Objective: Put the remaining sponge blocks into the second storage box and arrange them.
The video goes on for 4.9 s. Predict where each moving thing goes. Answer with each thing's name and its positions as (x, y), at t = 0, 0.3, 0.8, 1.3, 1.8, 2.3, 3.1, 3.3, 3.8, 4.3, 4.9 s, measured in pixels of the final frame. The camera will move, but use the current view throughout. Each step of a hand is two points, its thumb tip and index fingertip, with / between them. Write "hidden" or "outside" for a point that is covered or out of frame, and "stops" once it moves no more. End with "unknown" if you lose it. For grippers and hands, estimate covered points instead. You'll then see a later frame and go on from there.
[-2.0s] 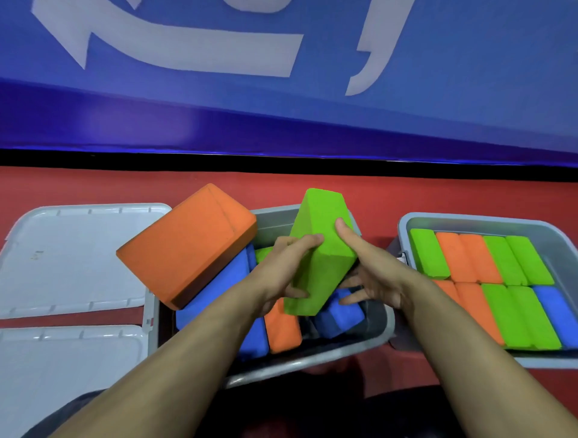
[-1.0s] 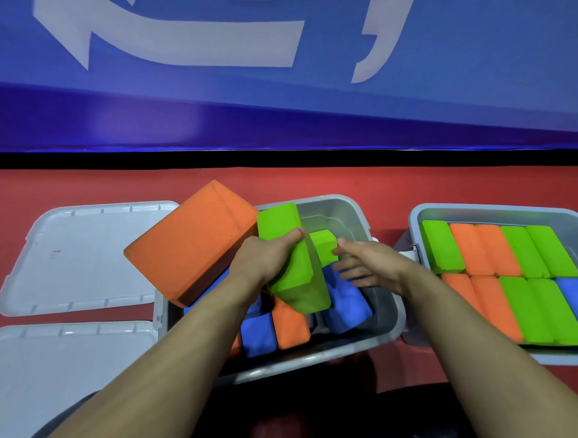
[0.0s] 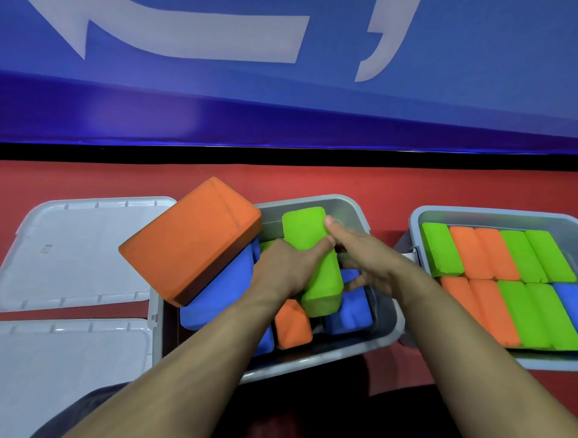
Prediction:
green sponge block: (313, 260) (331, 270) (319, 297) (314, 308) stops
green sponge block: (268, 246) (268, 246) (268, 246) (268, 246) (268, 246) (268, 246) (282, 241) (280, 242) (280, 229) (274, 193) (272, 212)
blue sponge block: (350, 305) (350, 305) (350, 305) (350, 305) (341, 293) (340, 296) (346, 300) stops
left hand: (337, 235)/(310, 263) (310, 234)/(310, 261) (289, 264)/(281, 260) (278, 258)/(271, 256) (284, 256)/(272, 251) (288, 255)/(272, 251) (275, 233)/(256, 223) (265, 243)/(238, 209) (267, 251)/(227, 211) (291, 187)/(262, 209) (317, 215)/(303, 209)
right hand: (325, 217)/(315, 239) (313, 241)/(312, 251) (297, 274)/(312, 281) (297, 292)/(317, 289) (329, 281)/(354, 259) (325, 289)/(341, 264) (304, 249)/(310, 232) (292, 257)/(300, 234) (297, 250)/(306, 222) (329, 244)/(350, 200) (308, 214)/(305, 212)

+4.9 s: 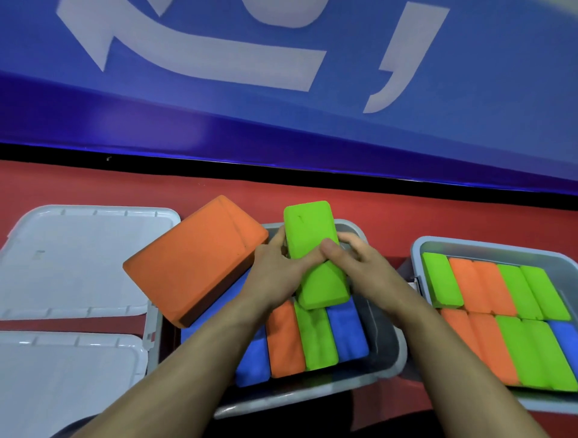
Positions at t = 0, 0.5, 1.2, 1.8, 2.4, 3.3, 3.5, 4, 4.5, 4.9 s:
green sponge block: (315, 255) (321, 256) (279, 262) (273, 270) (275, 275) stops
orange sponge block: (195, 259) (195, 259) (195, 259) (195, 259) (203, 258) (265, 237) (282, 224) (306, 217) (330, 233) (314, 249)
left hand: (333, 246)/(316, 236) (321, 299)/(302, 237) (236, 305)/(218, 250) (236, 307)/(220, 248) (190, 258)/(123, 243) (260, 221)/(249, 217) (262, 212)/(274, 214) (275, 210)/(293, 202) (253, 205)/(271, 210) (241, 204)/(258, 212)
right hand: (325, 245)/(318, 240) (310, 240)/(317, 245) (265, 242)/(287, 253) (268, 264)/(274, 268) (269, 257)/(276, 250) (265, 222)/(276, 211) (269, 236)/(298, 192) (287, 238)/(320, 198) (318, 232)/(351, 211) (305, 243)/(337, 231)

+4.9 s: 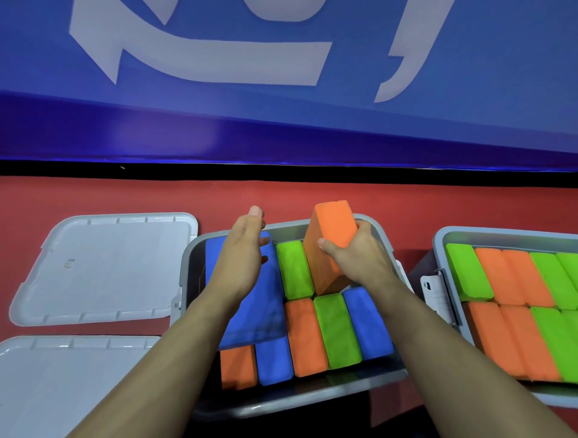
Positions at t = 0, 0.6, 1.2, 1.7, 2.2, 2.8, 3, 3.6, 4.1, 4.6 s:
orange sponge block: (331, 246) (320, 255) (318, 259) (324, 257) stops
blue sponge block: (251, 296) (251, 296) (251, 296) (244, 289) (251, 283) (292, 236) (300, 244) (364, 211) (371, 231) (350, 241)
left hand: (254, 205)/(272, 212) (233, 205)/(251, 214) (246, 220)/(258, 236) (243, 275)/(211, 267) (251, 303)/(209, 311) (283, 224)/(260, 241) (281, 226)/(281, 244) (292, 210)/(290, 210) (289, 214)/(287, 215) (292, 221)/(288, 220)
right hand: (321, 240)/(353, 227) (309, 256)/(327, 230) (307, 262)/(324, 243) (281, 291)/(291, 260) (271, 300)/(273, 259) (290, 287)/(305, 237) (299, 288)/(305, 224) (358, 228)/(393, 205) (367, 226)/(403, 221) (349, 235)/(370, 213)

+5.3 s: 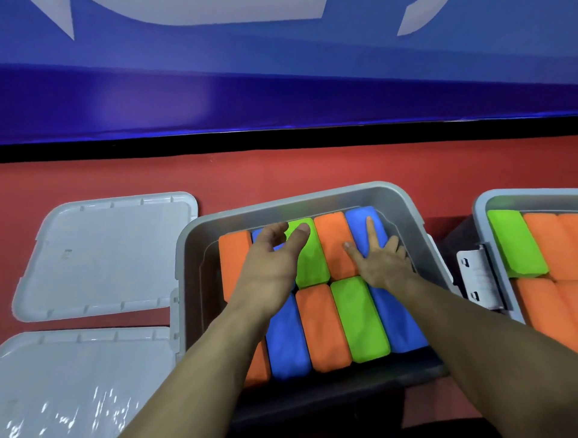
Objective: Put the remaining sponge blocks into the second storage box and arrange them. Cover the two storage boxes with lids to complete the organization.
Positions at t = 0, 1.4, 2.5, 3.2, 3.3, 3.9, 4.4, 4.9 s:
blue sponge block: (367, 233) (391, 231) stops
light grey box lid: (106, 256) (106, 256) (106, 256) (106, 256) (105, 253) (82, 251) (18, 242) outside
left hand: (301, 222)/(288, 219) (276, 288)/(252, 268) (236, 281)/(228, 268) (185, 288)/(176, 282) (190, 293)/(183, 289) (134, 279)/(133, 286) (35, 207)/outside unknown
right hand: (346, 242)/(372, 218) (312, 270)/(322, 230) (248, 281)/(262, 246) (174, 288)/(177, 245) (179, 286)/(189, 248) (168, 277)/(170, 228) (158, 251)/(161, 171) (445, 323)/(448, 246)

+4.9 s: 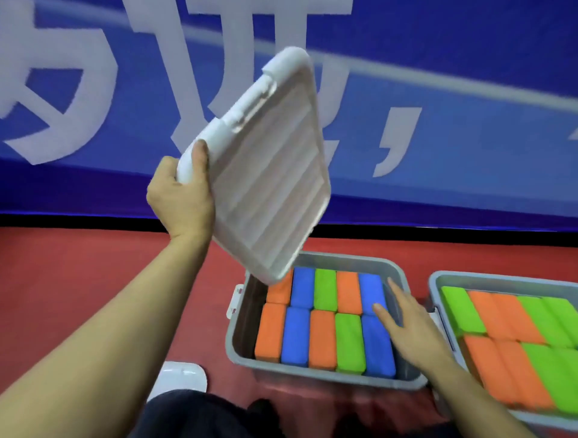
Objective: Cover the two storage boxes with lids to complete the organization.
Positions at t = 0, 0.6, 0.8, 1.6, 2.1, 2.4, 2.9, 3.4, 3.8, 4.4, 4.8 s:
light grey box lid: (264, 167) (312, 257) (318, 284) (324, 311) stops
left hand: (196, 144)/(181, 189) (218, 251)/(225, 262) (222, 283)/(228, 291) (236, 335)/(229, 332) (236, 343)/(213, 343) (241, 330)/(226, 331) (242, 329)/(232, 316) (240, 328)/(228, 313) (271, 333)/(227, 312) stops
right hand: (374, 304)/(385, 280) (374, 306)/(408, 289) (376, 320)/(420, 305) (375, 351)/(423, 332) (378, 344)/(422, 333) (397, 341)/(427, 338) (403, 341)/(420, 333) (385, 326)/(419, 330) (382, 337)/(419, 331) (389, 323)/(435, 326) (373, 325)/(417, 310)

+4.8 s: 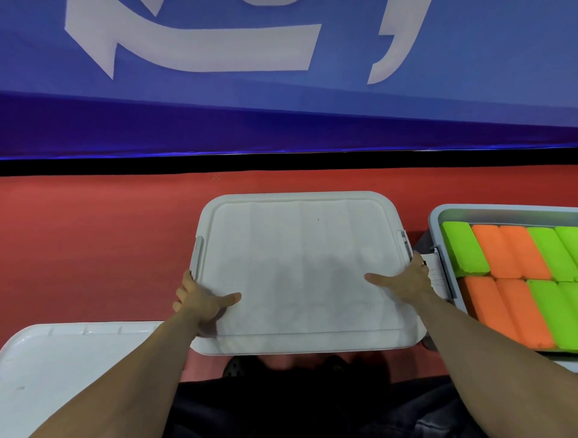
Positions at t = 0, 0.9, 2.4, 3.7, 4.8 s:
light grey box lid: (305, 271) (305, 269) (292, 172) stops
blue-grey storage box: (513, 283) (513, 283) (515, 279) (423, 302) (274, 311)
left hand: (239, 295)/(185, 272) (282, 355)/(263, 279) (258, 240)/(245, 223) (299, 264)/(315, 288) (132, 368)/(123, 390)
right hand: (363, 276)/(415, 253) (319, 346)/(328, 274) (410, 259)/(431, 258) (303, 269)/(303, 284) (201, 293)/(208, 258)

